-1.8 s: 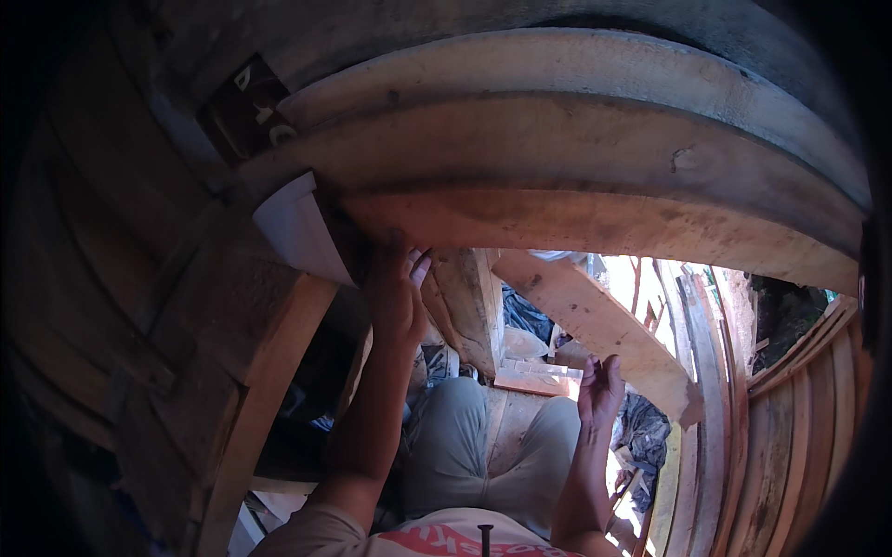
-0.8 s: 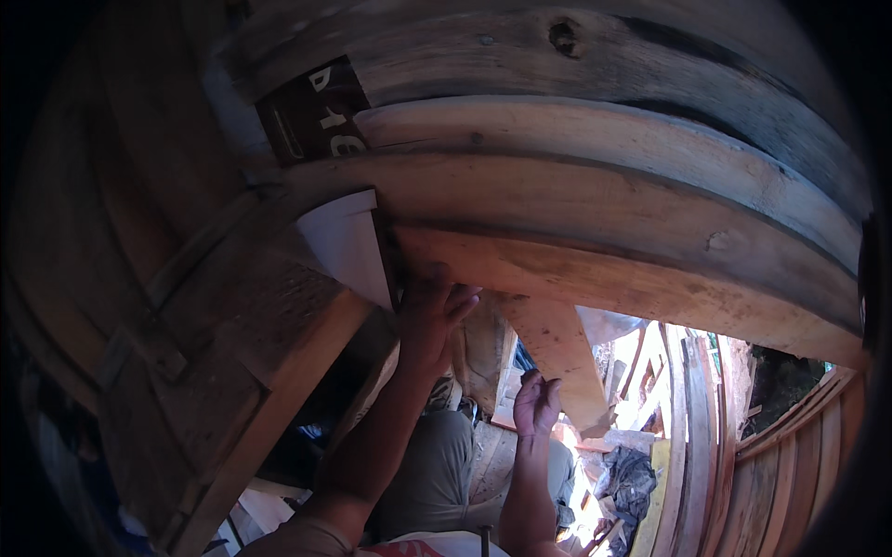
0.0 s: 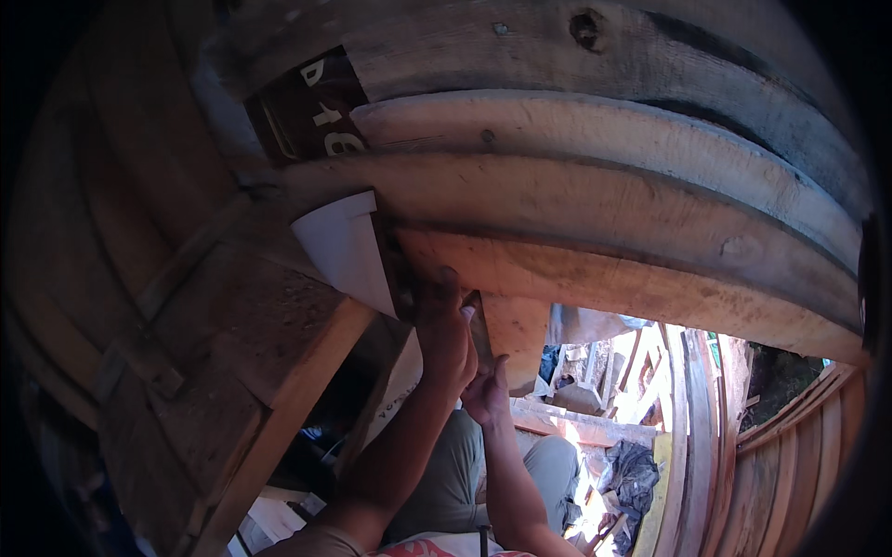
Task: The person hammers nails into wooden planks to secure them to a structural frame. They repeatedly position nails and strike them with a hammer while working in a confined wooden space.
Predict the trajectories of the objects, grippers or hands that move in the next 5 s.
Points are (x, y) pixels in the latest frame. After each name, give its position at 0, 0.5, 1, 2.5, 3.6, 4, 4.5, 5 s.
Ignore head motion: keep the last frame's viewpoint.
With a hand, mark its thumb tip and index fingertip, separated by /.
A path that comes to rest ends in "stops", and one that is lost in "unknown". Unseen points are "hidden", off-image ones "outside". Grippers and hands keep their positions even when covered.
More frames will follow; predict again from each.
light brown wooden plank: (510, 341) (512, 342) (499, 343) (489, 337) (500, 328) (506, 338) (484, 335) (489, 338)
hammer with wooden handle: hidden hidden hidden hidden hidden (615, 529) (603, 541) (667, 494)
left hand: (451, 275)/(446, 262) (450, 275)/(453, 272) (449, 271)/(449, 275) (450, 280)/(451, 277) (450, 283)/(469, 290) (425, 272)/(440, 269) (400, 266)/(419, 266) (414, 275)/(431, 272)
right hand: (507, 358)/(476, 359) (516, 358)/(555, 350) (503, 372)/(524, 357) (490, 346)/(514, 342) (532, 382)/(551, 378) (593, 532)/(607, 533) (581, 552)/(600, 552) (645, 493)/(637, 502)

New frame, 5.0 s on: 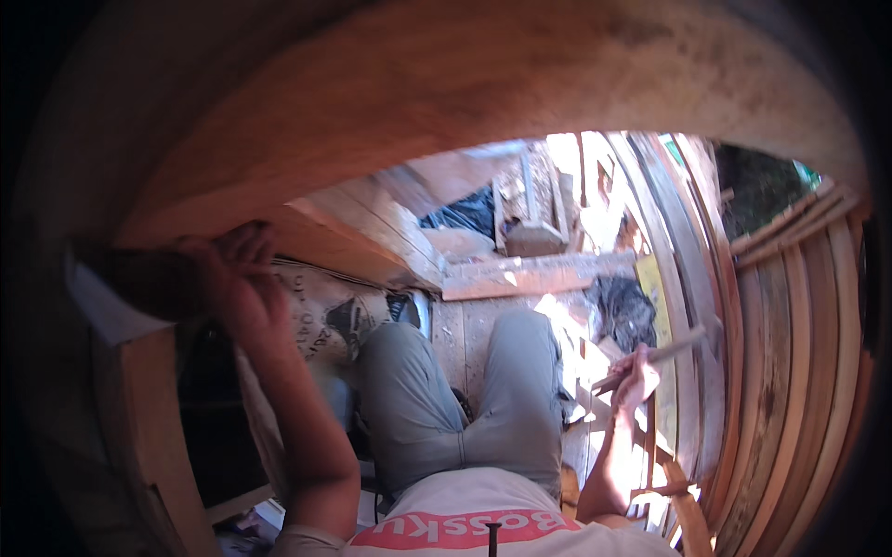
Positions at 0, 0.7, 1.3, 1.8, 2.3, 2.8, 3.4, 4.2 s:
light brown wooden plank: (334, 251) (324, 256) (311, 264) (296, 268) (290, 290) (254, 276) (264, 258) (357, 236)
hammer with wooden handle: (672, 348) hidden outside (404, 131) (407, 131) (392, 129) (404, 131) (354, 239)
long metal nail: (493, 540) hidden hidden (240, 222) (231, 202) hidden hidden (219, 255)
left hand: (194, 245)/(224, 218) (218, 228)/(250, 212) (229, 220)/(259, 211) (235, 216)/(263, 205) (281, 241)/(235, 228) (218, 238)/(192, 236) (198, 233)/(183, 241) (187, 207)/(182, 208)

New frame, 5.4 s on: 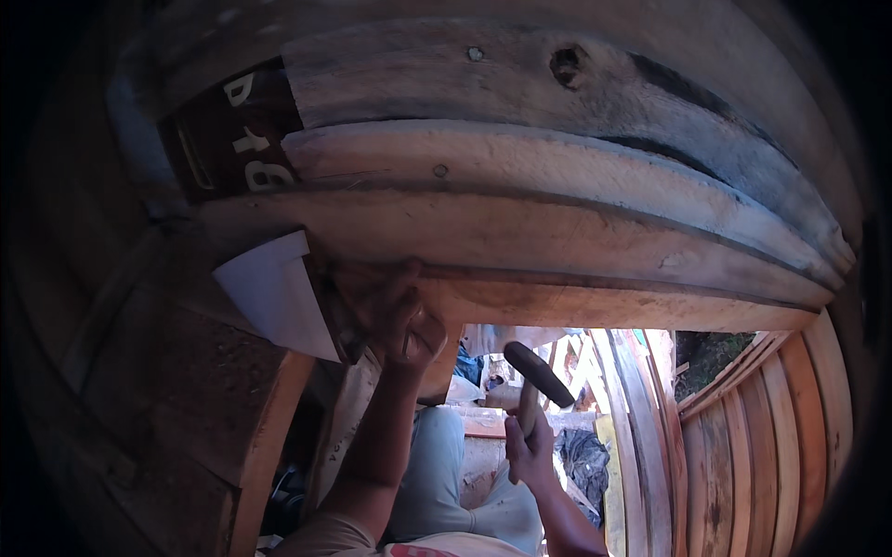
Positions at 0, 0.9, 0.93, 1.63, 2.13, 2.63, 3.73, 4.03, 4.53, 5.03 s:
light brown wooden plank: (442, 369) (444, 359) (445, 359) (450, 366) (445, 369) (443, 368) (444, 350) (449, 363) (436, 360) (434, 351)
hammer with wooden handle: (530, 397) (482, 354) (482, 354) (485, 349) (486, 350) (486, 351) (469, 438) (447, 461) (435, 421) (479, 412)
long metal nail: (407, 341) (415, 344) (416, 344) (433, 340) (426, 342) (404, 336) (420, 336) (422, 331) (397, 329) (412, 331)
left hand: (419, 304)/(419, 295) (422, 305)/(424, 305) (422, 305)/(424, 305) (433, 306)/(430, 301) (427, 302)/(429, 293) (415, 306)/(416, 300) (419, 301)/(424, 291) (411, 302)/(419, 292) stops
right hand: (509, 425)/(515, 411) (453, 352)/(468, 352) (454, 352)/(469, 352) (452, 349)/(470, 346) (452, 351)/(470, 349) (451, 352)/(471, 347) (471, 456)/(473, 416) (471, 453)/(461, 441) (458, 447)/(443, 442) (484, 440)/(486, 415)

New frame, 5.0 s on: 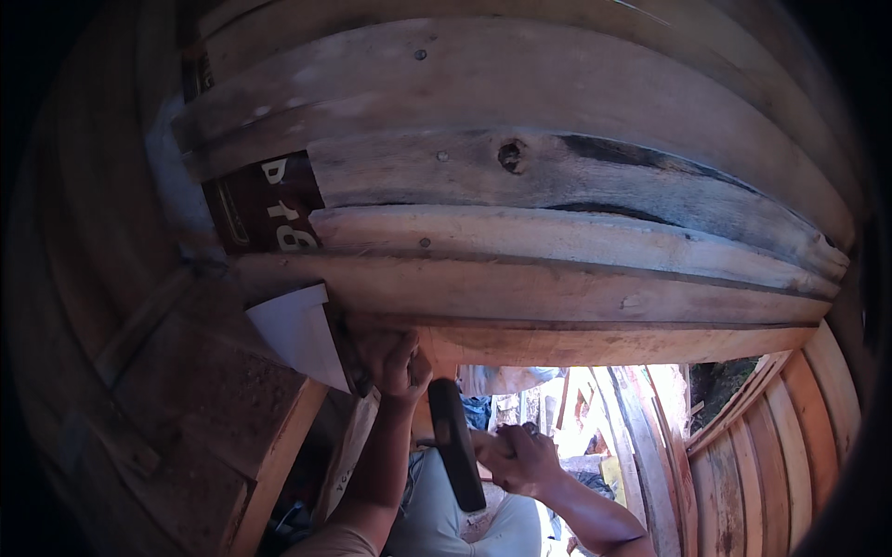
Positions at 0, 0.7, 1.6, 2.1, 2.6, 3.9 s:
light brown wooden plank: (429, 390) (432, 397) (429, 414) stops
hammer with wooden handle: (468, 443) (433, 448) (499, 440) (543, 490) (538, 520) (563, 554)
long metal nail: (410, 370) (401, 373) (428, 365) (450, 369) (454, 370) (460, 372)
left hand: (405, 346)/(411, 335) (410, 346)/(412, 336) (435, 341)/(427, 329) (444, 343)/(435, 335) (447, 342)/(438, 335) (452, 342)/(444, 337)
right hand: (473, 468)/(475, 445) (451, 474)/(450, 459) (479, 464)/(484, 445) (491, 471)/(501, 473) (480, 497)/(489, 485) (497, 498)/(509, 487)

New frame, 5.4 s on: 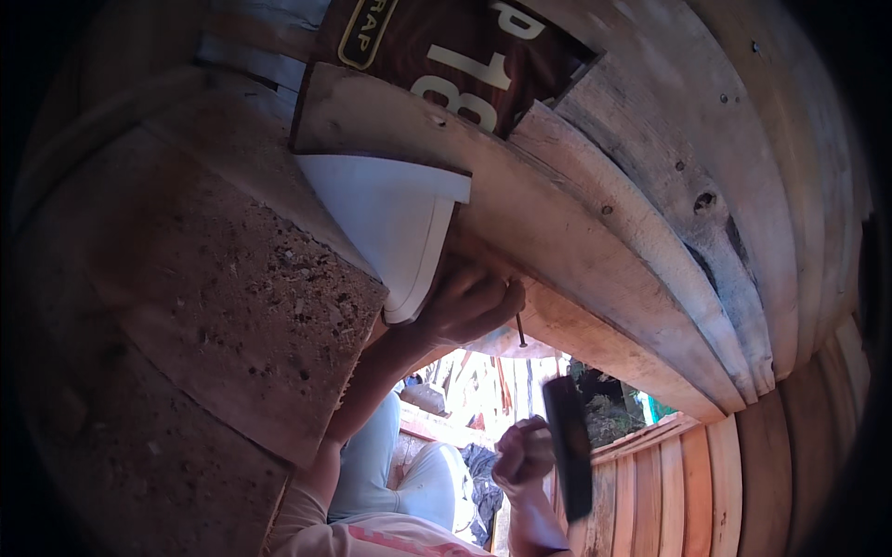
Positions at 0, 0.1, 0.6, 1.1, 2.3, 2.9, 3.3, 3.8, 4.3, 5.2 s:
hammer with wooden handle: (555, 448) (584, 510) (563, 531) (532, 447) (503, 438) (495, 436) (512, 421) (536, 507) (528, 512) (534, 446)
left hand: (502, 296)/(504, 289) (508, 298)/(511, 291) (498, 299)/(505, 292) (503, 292)/(507, 285) (508, 288)/(515, 269) stops
right hand: (506, 437)/(510, 437) (519, 483)/(542, 472) (506, 453)/(512, 442) (505, 439)/(500, 440) (466, 446)/(463, 417) (459, 434)/(469, 418) (471, 441)/(483, 432) (478, 438)/(480, 427) (470, 438)/(475, 431) (485, 432)/(490, 424)

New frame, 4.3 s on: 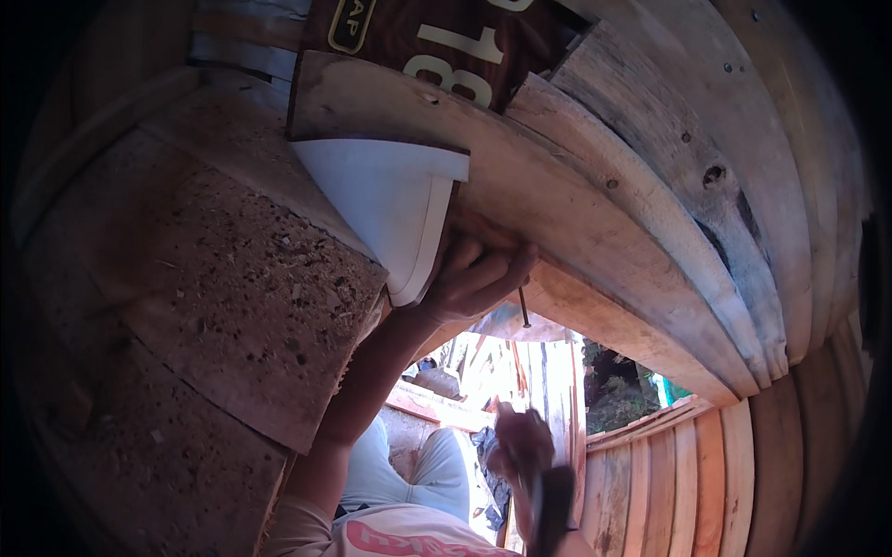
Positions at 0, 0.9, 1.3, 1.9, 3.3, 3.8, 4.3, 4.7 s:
hammer with wooden handle: (541, 494) (546, 426) (556, 432) (541, 398) (574, 330) (576, 303) (581, 309) (582, 309)
left hand: (515, 262)/(523, 246) (512, 257)/(522, 243) (518, 251)/(530, 245) (519, 255)/(529, 248) (517, 259)/(524, 240) (486, 242)/(514, 225) (492, 220)/(518, 191) (443, 290)/(416, 261)
right hand: (483, 419)/(488, 411) (496, 412)/(501, 403) (505, 419)/(509, 412) (507, 408)/(511, 405) (538, 329)/(537, 327) (542, 294)/(540, 303) (542, 301)/(539, 306) (540, 303)/(539, 305)

